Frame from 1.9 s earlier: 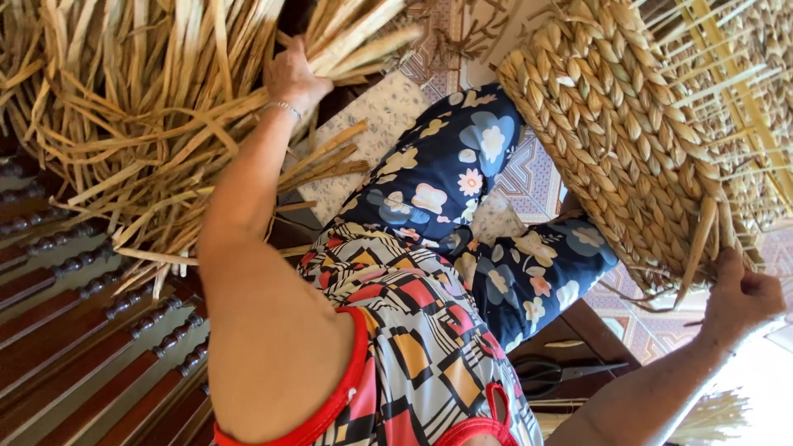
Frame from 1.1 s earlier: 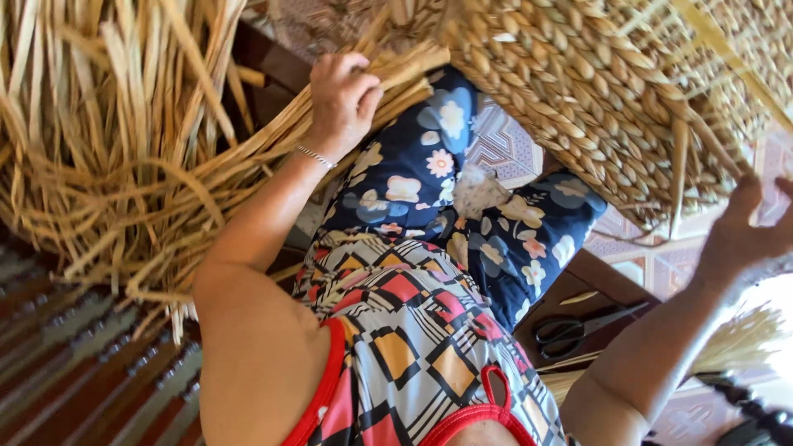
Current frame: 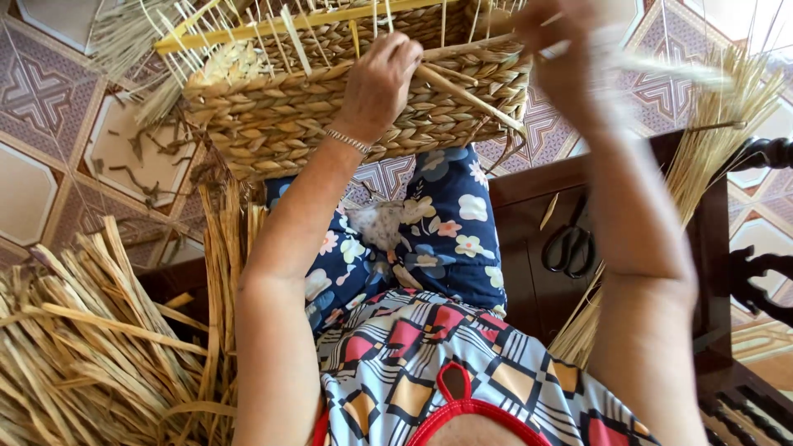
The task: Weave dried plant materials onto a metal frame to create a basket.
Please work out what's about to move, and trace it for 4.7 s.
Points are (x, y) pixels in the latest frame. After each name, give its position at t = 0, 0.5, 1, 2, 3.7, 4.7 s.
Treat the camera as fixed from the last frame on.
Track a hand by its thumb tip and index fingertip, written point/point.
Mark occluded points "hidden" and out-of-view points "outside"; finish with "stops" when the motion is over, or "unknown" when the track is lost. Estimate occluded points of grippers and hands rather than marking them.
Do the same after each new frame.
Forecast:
long dried plant strand: (483, 47) (519, 17) (506, 28) (492, 46) (485, 31) (496, 53)
left hand: (416, 57)/(415, 52) (419, 62)/(420, 65) (425, 21)/(433, 0) (445, 55)/(451, 47) (471, 63)/(458, 54) (470, 26)/outside
right hand: (502, 40)/(515, 41) (437, 48)/(460, 45) (456, 79)/(483, 63) (462, 44)/(487, 40) (503, 8)/(512, 13) (491, 81)/(516, 58)

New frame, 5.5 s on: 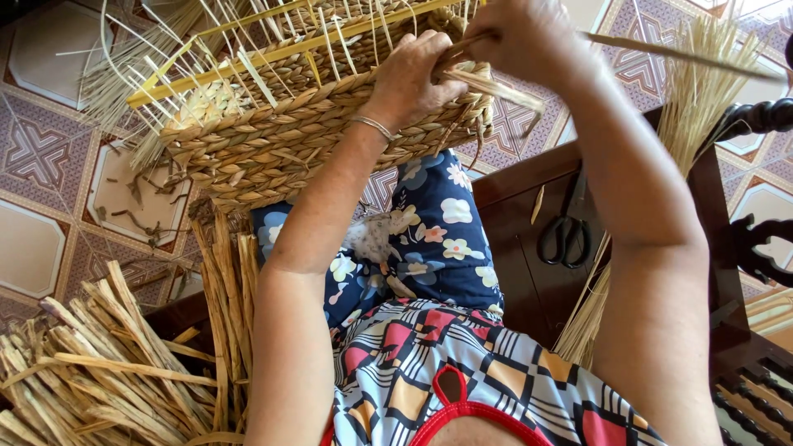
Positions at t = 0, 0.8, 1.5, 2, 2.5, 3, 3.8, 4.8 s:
long dried plant strand: (477, 77) (476, 66) (493, 49) (503, 31) (500, 47) (499, 37) (485, 49) (473, 34)
left hand: (455, 79)/(448, 60) (452, 35)/outside (456, 78)/(477, 34) (468, 30)/(462, 24) (452, 36)/(448, 42) (460, 38)/(456, 43) (461, 24)/outside (465, 33)/(457, 27)
right hand: (467, 28)/(472, 29) (488, 64)/(503, 59) (512, 32)/(531, 30) (512, 24)/(515, 22) (411, 110)/(400, 101) (485, 70)/(497, 66) (490, 53)/(507, 51) (478, 19)/(472, 11)

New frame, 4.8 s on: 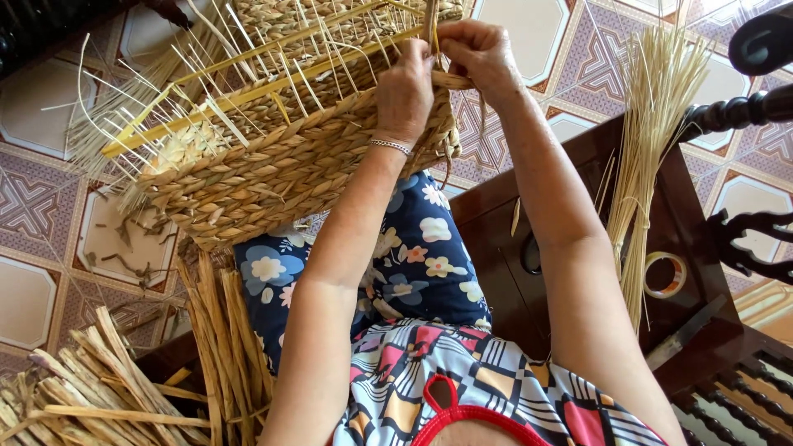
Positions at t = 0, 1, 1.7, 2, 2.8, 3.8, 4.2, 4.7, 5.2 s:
woven basket on yellow metal frame: (297, 130) (300, 128) (257, 158) (278, 162) (289, 202) (257, 229) (257, 229) (257, 229) (291, 190)
long dried plant strand: (440, 56) (448, 47) (369, 81) (321, 132) (276, 219) (275, 241) (275, 241) (275, 241) (324, 191)
long dried plant strand: hidden hidden hidden hidden hidden hidden hidden (335, 174) (343, 213)
left hand: (433, 55)/(425, 50) (461, 49)/(451, 59) (330, 77)/(329, 104) (221, 135)/(224, 167) (193, 218)/(204, 224) (239, 282)/(231, 281) (216, 294)/(220, 295) (197, 243)/(202, 233) (237, 180)/(239, 169)
right hand: (443, 42)/(436, 35) (475, 40)/(470, 44) (467, 32)/(462, 26) (423, 52)/(414, 58) (417, 125)/(410, 115) (314, 246)/(309, 252) (250, 315)/(239, 312) (357, 51)/(325, 80) (352, 193)/(339, 185)

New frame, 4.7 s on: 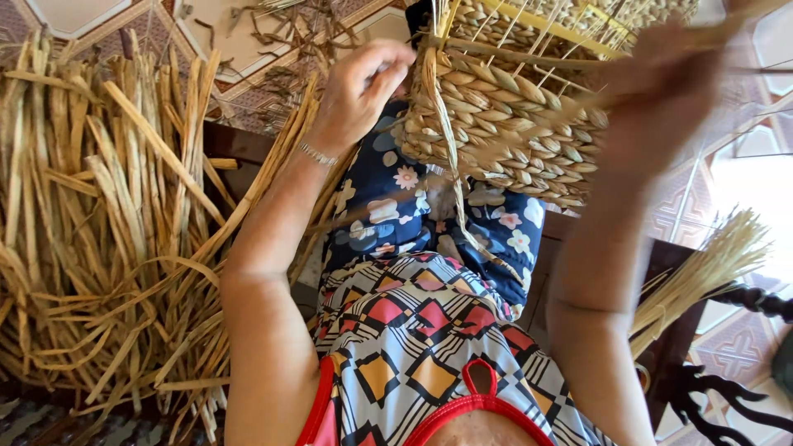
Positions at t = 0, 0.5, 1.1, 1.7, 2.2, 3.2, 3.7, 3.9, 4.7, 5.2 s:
woven basket on yellow metal frame: (527, 99) (565, 98) (563, 82) (566, 92) (568, 96) (574, 108) (579, 106) stops
long dried plant strand: (545, 62) (597, 126) (606, 124) hidden hidden hidden hidden hidden hidden hidden
long dried plant strand: (564, 118) (765, 160) (614, 106) (575, 89) (528, 80) (545, 83) (523, 103) (536, 99) (539, 91) (534, 84)
left hand: (402, 63)/(409, 60) (468, 44)/(479, 38) (469, 33)/(486, 24) (473, 52)/(484, 59) (479, 39)/(470, 41) (493, 68)/(499, 57) (488, 49)/(485, 52) (516, 29)/outside (512, 112)/(498, 95) (492, 67)/(485, 83)
right hand: (726, 41)/(679, 38) outside (514, 39)/(513, 54) (469, 119)/(477, 123) (529, 78)/(550, 101) (563, 77)/(568, 95) (531, 97)/(560, 99) (548, 109)/(563, 110) (571, 78)/(583, 90) (533, 79)/(569, 82)

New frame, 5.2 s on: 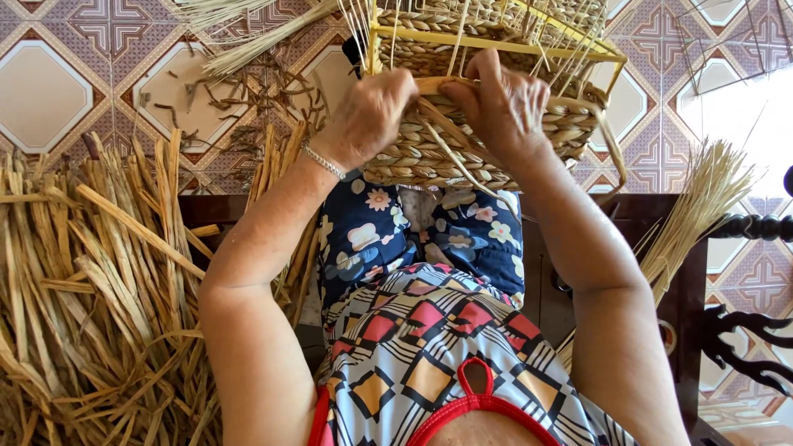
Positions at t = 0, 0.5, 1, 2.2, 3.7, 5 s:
long dried plant strand: (446, 87) (466, 102) (505, 89) (484, 119) (486, 122) (510, 132)
left hand: (405, 82)/(403, 98) (434, 65)/(432, 56) (437, 127)/(444, 103) (452, 73)/(462, 41) (458, 82)/(453, 91) (464, 119)/(474, 112)
right hand: (444, 83)/(476, 77) (450, 139)/(471, 124) (450, 89)/(454, 101) (471, 149)/(497, 122) (509, 128)/(523, 139) (550, 133)/(550, 141)

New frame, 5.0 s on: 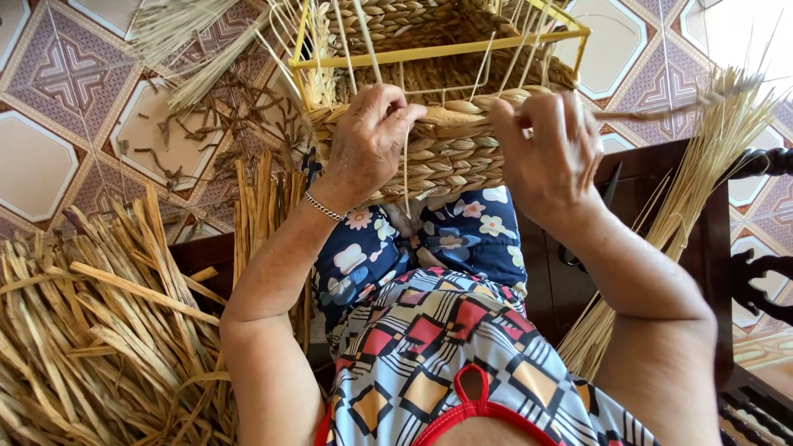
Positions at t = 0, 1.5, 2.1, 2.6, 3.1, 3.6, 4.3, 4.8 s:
woven basket on yellow metal frame: (436, 93) (447, 85) (440, 82) (443, 86) (442, 86) (438, 90) (430, 92) (419, 72)
long dried plant strand: (465, 119) (421, 80) (420, 88) (423, 74) (458, 42) (457, 97) (469, 99) (449, 89)
left hand: (414, 116)/(421, 107) (412, 101)/(436, 103) (404, 73)/(404, 72) (416, 60)/(389, 52) unknown
right hand: (509, 110)/(510, 119) (427, 145)/(423, 112) (433, 134)/(424, 127) (421, 135)/(407, 112) (427, 144)/(406, 116) (454, 140)/(451, 122) (484, 100)/(488, 77) (448, 64)/(466, 76)

